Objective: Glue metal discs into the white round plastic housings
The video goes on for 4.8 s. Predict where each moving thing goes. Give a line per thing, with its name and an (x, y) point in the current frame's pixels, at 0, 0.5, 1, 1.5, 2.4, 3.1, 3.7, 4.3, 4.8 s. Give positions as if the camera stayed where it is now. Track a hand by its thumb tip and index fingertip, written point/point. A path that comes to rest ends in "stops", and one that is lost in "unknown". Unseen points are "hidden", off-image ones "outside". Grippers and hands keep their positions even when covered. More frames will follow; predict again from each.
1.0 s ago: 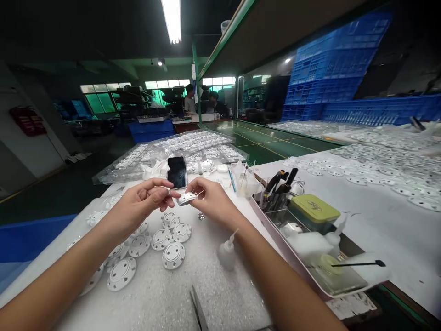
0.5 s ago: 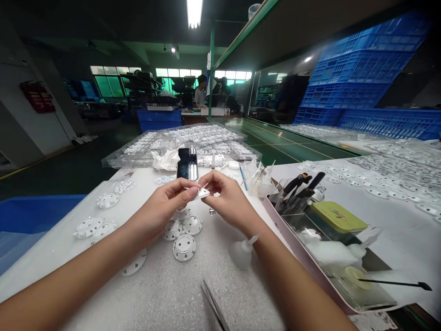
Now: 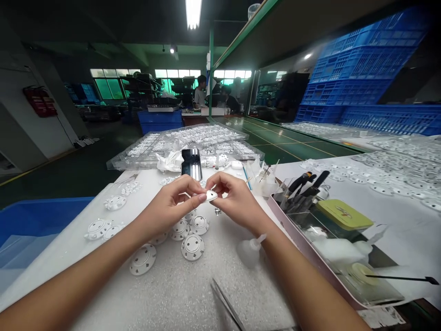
white round plastic housing: (211, 196) (208, 196) (205, 199) (226, 236) (224, 233) (229, 252) (230, 256) (227, 248) (228, 250)
translucent glue squeeze bottle: (249, 251) (249, 251) (249, 251) (249, 251) (251, 252) (249, 271) (250, 277) (276, 272) (288, 274)
left hand: (207, 194)/(203, 199) (208, 207)/(207, 198) (199, 205)/(200, 208) (213, 238)/(216, 241) (214, 247)/(225, 249) (222, 264)/(219, 277) (222, 268)/(217, 285) (219, 255)/(219, 268) (217, 259)/(221, 259)
right hand: (211, 196)/(207, 191) (213, 197)/(208, 191) (230, 183)/(224, 174) (252, 249)/(262, 237) (225, 244)/(245, 232) (221, 263)/(235, 238) (223, 272)/(236, 245) (295, 265)/(285, 271) (306, 284)/(294, 285)

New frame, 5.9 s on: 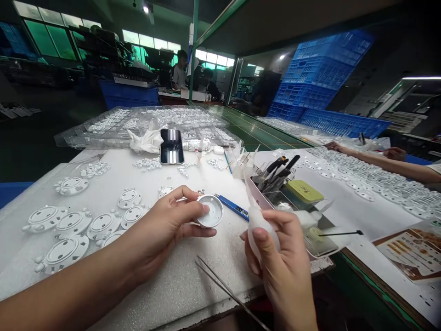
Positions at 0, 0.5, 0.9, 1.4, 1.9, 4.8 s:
translucent glue squeeze bottle: (262, 231) (292, 234) (317, 241) (286, 242) (280, 238) hidden
left hand: (212, 204)/(201, 204) (208, 218)/(203, 211) (206, 223)/(208, 218) (211, 209)/(200, 208) stops
right hand: (255, 227)/(258, 215) (288, 231)/(301, 223) (336, 233)/(326, 224) (289, 223)/(294, 226) (275, 221)/(280, 223) unknown

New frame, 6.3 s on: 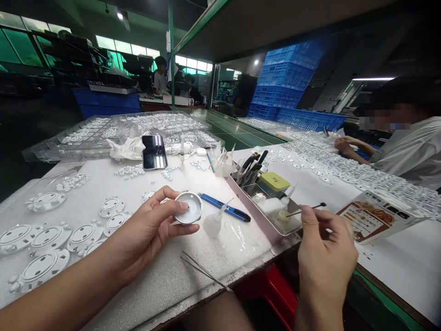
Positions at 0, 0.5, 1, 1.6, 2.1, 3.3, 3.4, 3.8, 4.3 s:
white round plastic housing: (187, 208) (187, 207) (189, 211) (190, 211) (191, 212) (204, 233) (209, 243) (225, 249) (236, 220)
thin black applicator stick: (306, 210) (268, 212) (231, 205) (336, 216) (322, 210) (284, 205) stops
left hand: (189, 206)/(177, 200) (189, 203)/(179, 199) (192, 206)/(182, 204) (192, 209)/(180, 204) (193, 208)/(180, 205) (207, 236)/(193, 222) (203, 249)/(197, 236) (211, 275)/(234, 243) (206, 170)/(201, 166)
right hand: (306, 208)/(304, 214) (282, 211)/(275, 207) (240, 208)/(233, 202) (362, 214)/(332, 218) (329, 206)/(323, 209) (246, 251)/(248, 236) (224, 253)/(228, 240) (232, 246)/(235, 240) (245, 223)/(238, 220)

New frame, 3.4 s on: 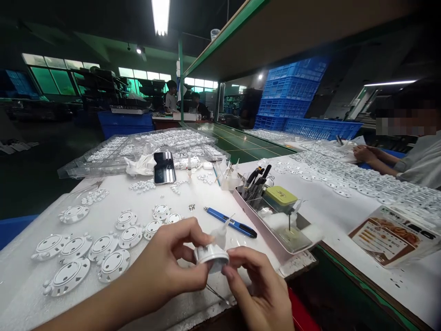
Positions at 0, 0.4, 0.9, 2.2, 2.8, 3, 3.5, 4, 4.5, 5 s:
white round plastic housing: (212, 257) (228, 264) (240, 235) (219, 253) (212, 253) (216, 256) (212, 255) (197, 225) (194, 221) (194, 221)
translucent glue squeeze bottle: (219, 238) (219, 238) (219, 238) (219, 238) (219, 238) (219, 238) (219, 238) (236, 228) (252, 223) (248, 227)
left hand: (207, 264)/(201, 250) (214, 290)/(233, 258) (211, 184)/(207, 180) (206, 226)/(205, 226) (218, 246)/(217, 249) (221, 251)/(219, 251) (204, 258)/(222, 250) (201, 219)/(199, 215) (197, 217)/(197, 214) (197, 219)/(193, 216)
right hand: (228, 269)/(231, 255) (235, 262)/(238, 255) (249, 239)/(243, 235) (230, 255)/(229, 249) (222, 257)/(216, 249) (222, 261)/(218, 253) (222, 256)/(232, 249) (227, 229)/(233, 221) (249, 204)/(259, 217) unknown

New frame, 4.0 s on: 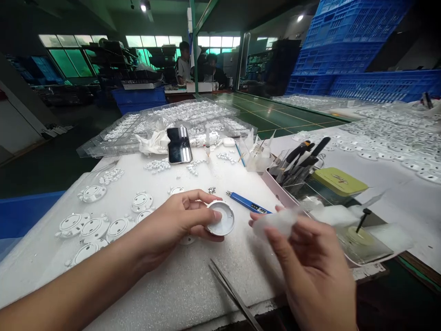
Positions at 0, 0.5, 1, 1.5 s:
translucent glue squeeze bottle: (276, 227) (317, 234) (304, 235) (295, 236)
right hand: (264, 229)/(270, 217) (316, 204)/(337, 227) unknown

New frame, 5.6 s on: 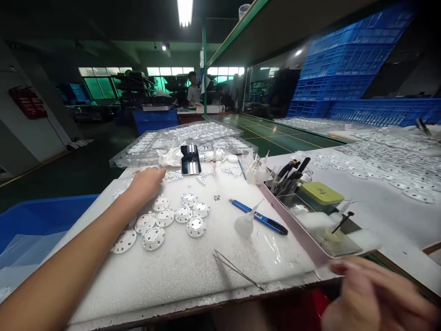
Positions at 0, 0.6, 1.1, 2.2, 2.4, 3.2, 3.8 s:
long metal tweezers: (238, 270) (235, 272) (215, 218) (220, 260) (221, 270) (204, 256) (208, 206)
left hand: (162, 185)/(164, 182) (224, 282)/(233, 274) (245, 245)/(231, 232) unknown
right hand: (340, 267)/(345, 265) (287, 273)/(285, 264) (285, 270)/(286, 264) (265, 252)/(280, 261) (264, 253)/(280, 263) (262, 251)/(276, 261) (254, 242)/(264, 247)

